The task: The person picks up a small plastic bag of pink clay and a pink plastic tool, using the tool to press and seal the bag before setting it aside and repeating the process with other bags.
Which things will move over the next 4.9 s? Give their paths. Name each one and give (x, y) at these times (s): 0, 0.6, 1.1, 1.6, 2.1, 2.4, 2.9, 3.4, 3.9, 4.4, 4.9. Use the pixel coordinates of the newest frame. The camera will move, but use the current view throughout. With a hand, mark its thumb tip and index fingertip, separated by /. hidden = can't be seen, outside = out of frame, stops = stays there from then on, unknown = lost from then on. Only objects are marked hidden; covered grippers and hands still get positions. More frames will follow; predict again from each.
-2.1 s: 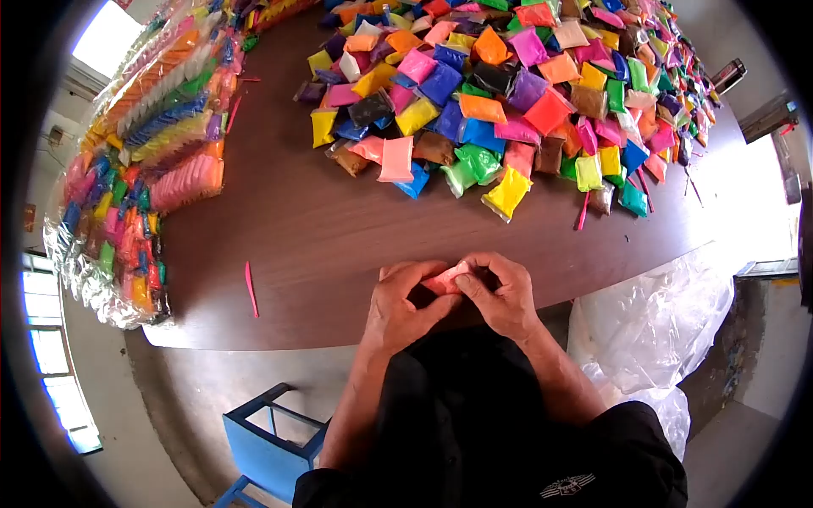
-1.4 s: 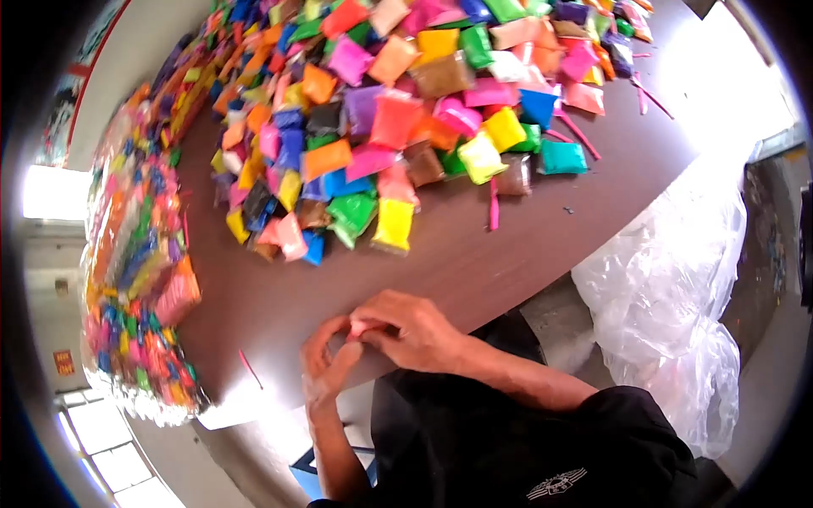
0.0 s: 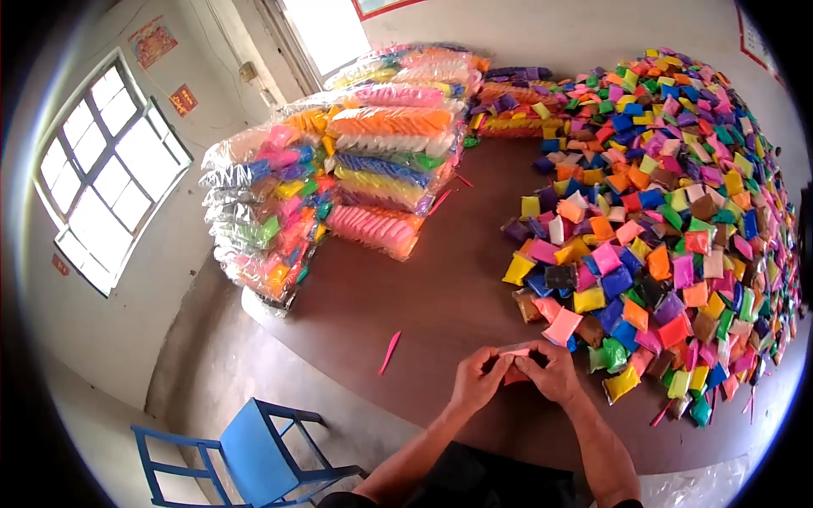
left hand: (510, 356)/(506, 356) (507, 354)/(503, 356) (367, 230)/(359, 235) (367, 230)/(359, 239) (377, 224)/(376, 231) (382, 221)/(378, 227) (386, 217)/(382, 221) (376, 229)/(369, 234) (374, 235)/(366, 235) (510, 372)/(503, 366) (511, 369)/(509, 362)
right hand: (519, 359)/(517, 351) (527, 357)/(524, 354) (525, 359)/(524, 352) (525, 361)/(526, 354) (523, 360)/(525, 354) (523, 359)/(525, 353) (523, 357)/(525, 353) (524, 360)/(525, 351) (525, 358)/(526, 352) (517, 371)/(512, 364) (516, 380)/(517, 370)

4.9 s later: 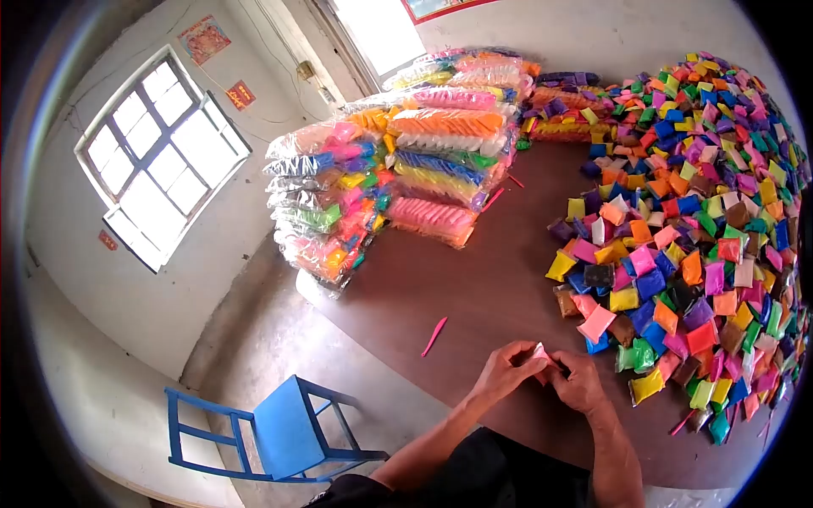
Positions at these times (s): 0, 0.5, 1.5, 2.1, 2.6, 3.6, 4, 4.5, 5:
small bag of pink clay: (540, 359) (541, 362) (544, 363) (544, 351) (541, 349) (545, 350) (543, 358) (545, 352) (552, 348)
right hand: (547, 369)/(549, 360) (544, 369)/(548, 361) (547, 368)/(551, 365) (556, 359)/(557, 354) (552, 361)/(550, 357) (556, 358)/(555, 350) (553, 361)/(556, 354) (554, 356)/(554, 351) (555, 354)/(557, 346)

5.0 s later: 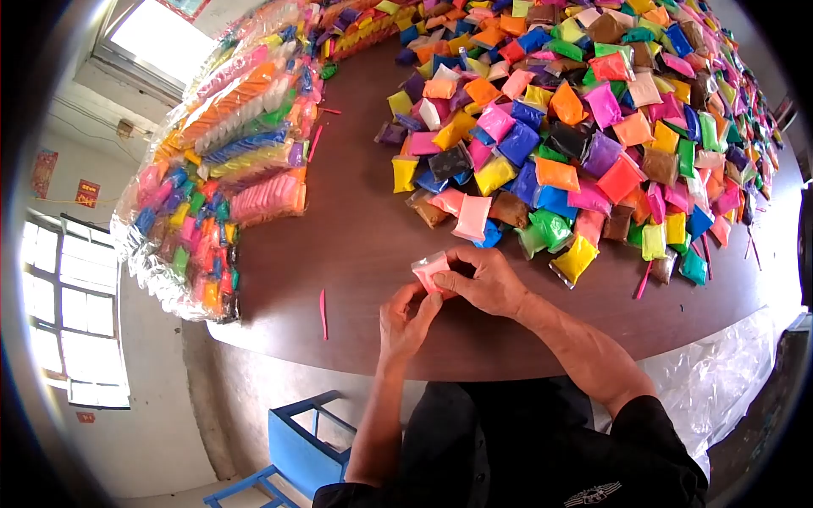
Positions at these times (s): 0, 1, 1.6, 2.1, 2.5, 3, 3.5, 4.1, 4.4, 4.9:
small bag of pink clay: (432, 272) (431, 268) (432, 277) (431, 287) (451, 322) (447, 325) (451, 312) (455, 312) (447, 311) (448, 308)
left hand: (436, 294)/(433, 288) (426, 281)/(430, 285) (425, 285)/(425, 284) (428, 295)/(430, 293) (443, 328)/(439, 325) (439, 325)/(437, 320) (444, 326)/(439, 321) (451, 328)/(447, 319) (445, 322)/(442, 314) (446, 321)/(445, 315)
right hand: (438, 279)/(438, 267) (440, 276)/(442, 267) (441, 280)/(439, 270) (436, 289)/(434, 277) (459, 319)/(457, 306) (452, 317)/(451, 310) (457, 315)/(458, 303) stops

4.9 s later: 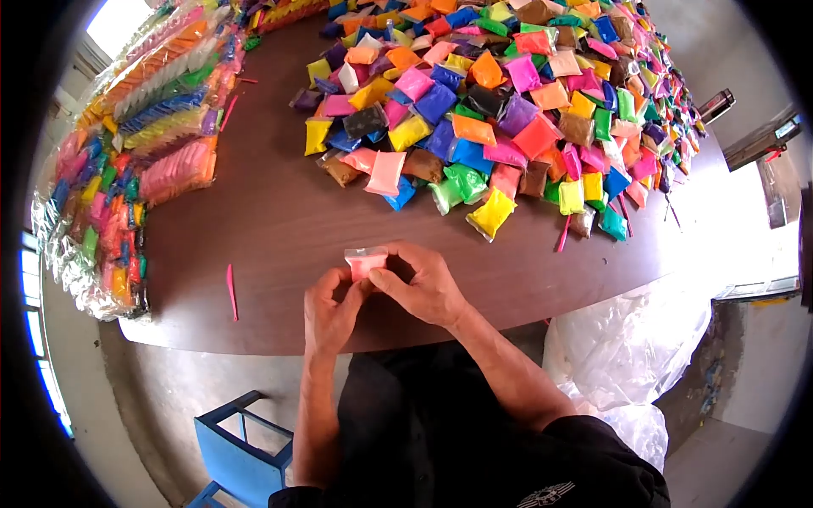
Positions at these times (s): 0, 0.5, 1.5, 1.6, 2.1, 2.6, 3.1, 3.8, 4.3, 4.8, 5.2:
small bag of pink clay: (365, 265) (371, 261) (369, 279) (369, 279) (365, 269) (370, 273) (366, 282) (360, 276) (363, 281) stops
pink plastic tool: (232, 292) (232, 292) (232, 292) (232, 292) (232, 292) (232, 292) (232, 292) (270, 274) (348, 271) (337, 256) (359, 271)
left hand: (363, 281)/(361, 276) (371, 283)/(367, 278) (361, 274)/(363, 273) (358, 274)/(360, 272) (367, 278)/(362, 276) (372, 285)/(364, 277) (268, 289)/(252, 282) (262, 284)/(262, 282) (336, 275)/(333, 272) (329, 259)/(324, 260) (347, 274)/(348, 268)
right hand: (373, 273)/(374, 254) (377, 269)/(376, 254) (374, 278)/(371, 265) (374, 276)/(373, 265) (378, 267)/(376, 257) (378, 265)/(377, 255) (372, 274)/(370, 252) (369, 306)/(358, 281) (371, 309)/(364, 284) (377, 300)/(367, 287) (385, 303)/(370, 287)

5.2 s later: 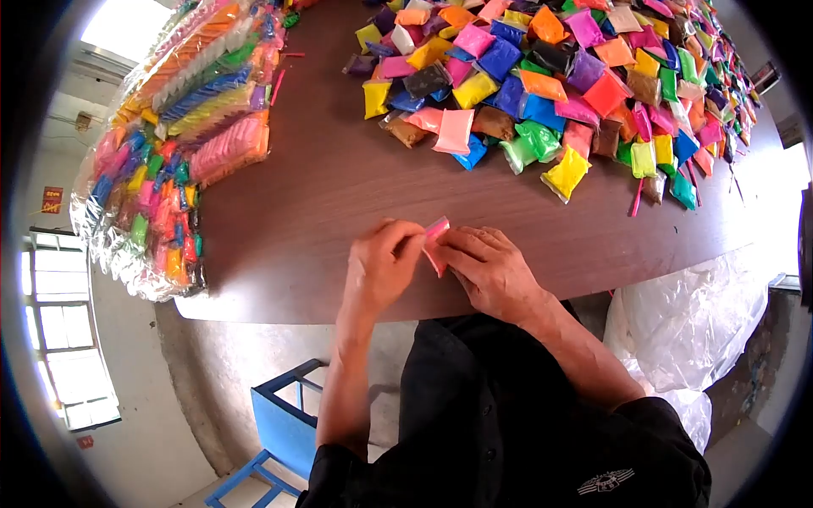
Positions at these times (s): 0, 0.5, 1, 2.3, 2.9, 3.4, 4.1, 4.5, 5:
pink plastic tool: (431, 234) (432, 204) (417, 221) (418, 229) (401, 255) (392, 257) (409, 279) (390, 271) (381, 272)
left hand: (418, 237)/(418, 231) (418, 208)/(414, 207) (406, 226)/(406, 225) (409, 237)/(407, 237) (397, 266)/(394, 266) (391, 270)/(386, 271) (406, 288)/(402, 290) (390, 281)/(386, 282) (382, 281)/(378, 282)

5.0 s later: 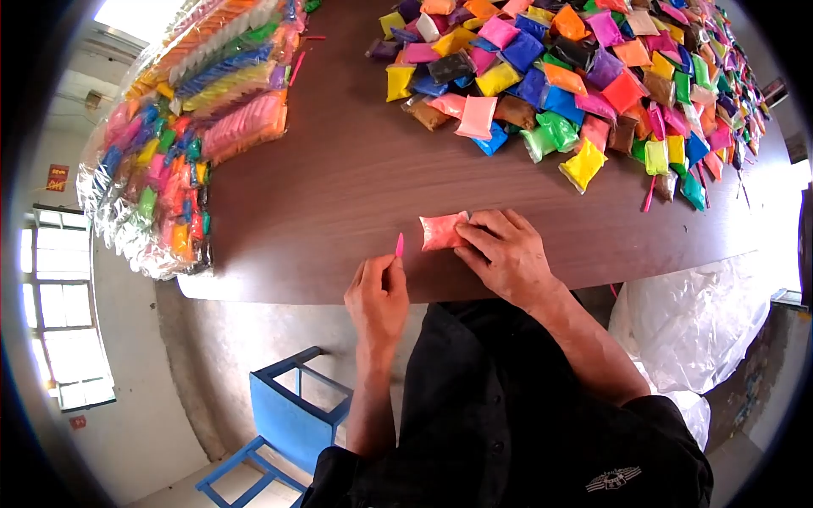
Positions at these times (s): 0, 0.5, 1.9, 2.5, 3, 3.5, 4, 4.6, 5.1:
small bag of pink clay: (443, 231) (444, 232) (462, 245) (464, 240) (460, 232) (462, 234) (459, 246) (460, 247) (404, 212)
pink plastic tool: (399, 249) (395, 239) (443, 245) (460, 231) (465, 241) (433, 235) (451, 255) (404, 243) (306, 225)
left hand: (398, 261)/(394, 262) (393, 251)/(391, 254) (434, 257)/(430, 253) (445, 240)/(445, 233) (449, 252)/(445, 250) (429, 248)/(425, 248) (442, 267)/(438, 266) (403, 255)/(401, 256) (304, 232)/(302, 235)
right hand: (463, 246)/(465, 230) (464, 246)/(465, 229) (483, 234)/(482, 231) (483, 232)/(483, 234) (485, 226)/(490, 217) (485, 234)/(489, 229) (471, 249)/(457, 235) (470, 261)/(473, 231) (409, 245)/(414, 204)

